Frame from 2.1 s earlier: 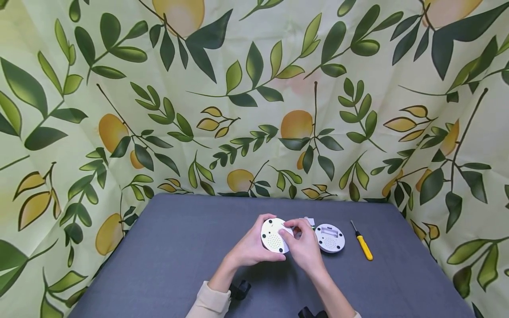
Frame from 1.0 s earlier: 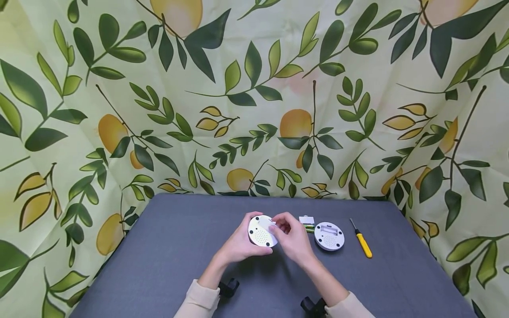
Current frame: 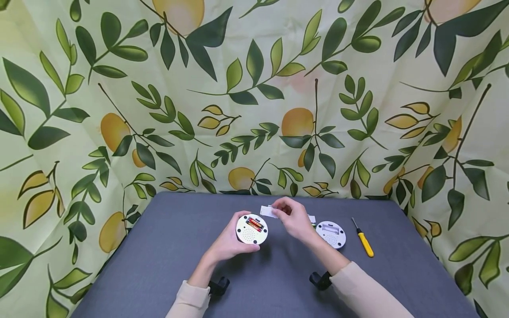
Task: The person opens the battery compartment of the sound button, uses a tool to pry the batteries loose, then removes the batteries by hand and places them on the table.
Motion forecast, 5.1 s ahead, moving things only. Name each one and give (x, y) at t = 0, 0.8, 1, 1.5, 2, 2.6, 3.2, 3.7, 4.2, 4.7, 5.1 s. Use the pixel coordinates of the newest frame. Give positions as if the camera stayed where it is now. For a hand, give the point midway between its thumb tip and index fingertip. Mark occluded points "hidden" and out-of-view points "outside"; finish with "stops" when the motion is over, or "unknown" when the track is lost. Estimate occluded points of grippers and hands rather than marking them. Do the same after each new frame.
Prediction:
right hand: (275, 211) (274, 205) (272, 207) (270, 214) (268, 218) (270, 213) (272, 217) (287, 226) (307, 232) (333, 233) (356, 233)

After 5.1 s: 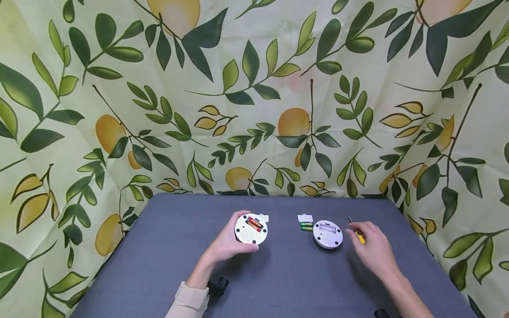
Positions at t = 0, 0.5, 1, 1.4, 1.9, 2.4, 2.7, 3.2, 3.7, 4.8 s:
yellow-handled screwdriver: (360, 237) (360, 237) (360, 238) (358, 237) (360, 233) (359, 232) (361, 224) (349, 220) (329, 218) (305, 216)
right hand: (353, 232) (366, 239) (369, 241) (367, 244) (373, 240) (373, 233) (373, 225) (363, 218) (341, 216) (317, 213)

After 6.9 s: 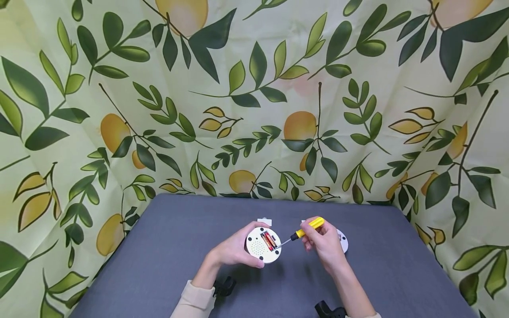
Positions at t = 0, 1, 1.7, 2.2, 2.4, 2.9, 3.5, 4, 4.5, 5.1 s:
yellow-handled screwdriver: (301, 232) (301, 232) (302, 231) (294, 224) (289, 222) (286, 222) (288, 223) (287, 224) (288, 223) (293, 221)
left hand: (269, 248) (262, 241) (263, 241) (265, 243) (266, 245) (268, 248) (269, 252) (270, 254) (269, 254) (265, 249)
right hand: (305, 228) (307, 233) (309, 232) (301, 224) (295, 222) (291, 218) (294, 220) (292, 221) (292, 220) (299, 218)

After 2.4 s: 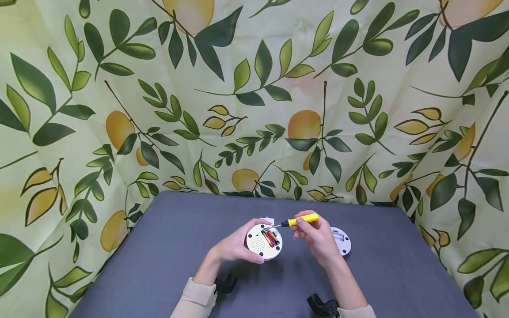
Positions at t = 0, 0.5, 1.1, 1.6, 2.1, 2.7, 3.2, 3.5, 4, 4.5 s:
yellow-handled screwdriver: (293, 222) (290, 222) (291, 223) (291, 224) (291, 223) (297, 220) (302, 229) (310, 233) (335, 234) (360, 229)
red and orange battery: (271, 238) (273, 240) (275, 245) (276, 248) (276, 246) (271, 241) (268, 237) stops
left hand: (269, 244) (271, 247) (272, 251) (273, 254) (272, 253) (268, 248) (266, 246) stops
right hand: (299, 221) (295, 217) (297, 219) (295, 221) (295, 219) (303, 218) (308, 229) (315, 235) (341, 236) (366, 232)

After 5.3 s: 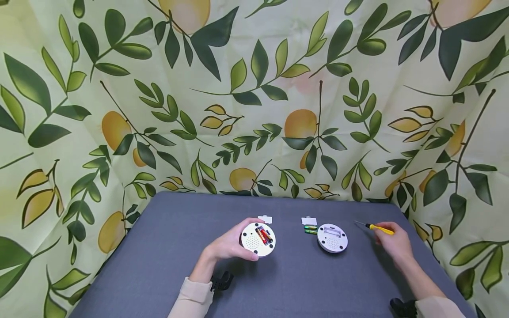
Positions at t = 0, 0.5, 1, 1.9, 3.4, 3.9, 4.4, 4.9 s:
yellow-handled screwdriver: (375, 228) (382, 234) (379, 237) hidden (380, 242) stops
right hand: (382, 229) (392, 238) (388, 245) (376, 228) (312, 227) (289, 235) (277, 241) (273, 239)

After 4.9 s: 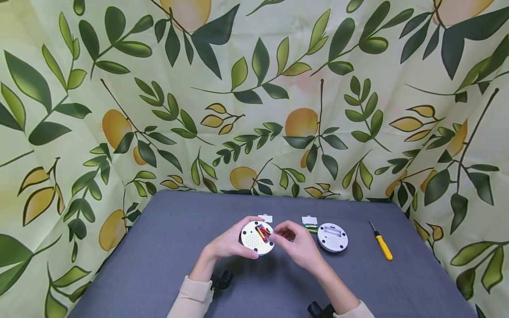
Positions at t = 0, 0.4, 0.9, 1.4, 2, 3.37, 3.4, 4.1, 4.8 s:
white round sound button: (258, 238) (257, 238) (257, 237) (255, 236) (251, 233) (245, 229) stops
red and orange battery: (265, 232) (264, 231) (265, 230) (264, 225) (271, 215) (266, 223) stops
left hand: (263, 240) (263, 239) (263, 239) (260, 237) (257, 234) (250, 230) stops
right hand: (274, 238) (272, 238) (271, 234) (274, 228) (280, 217) (272, 225) (272, 225) (274, 222) (269, 206)

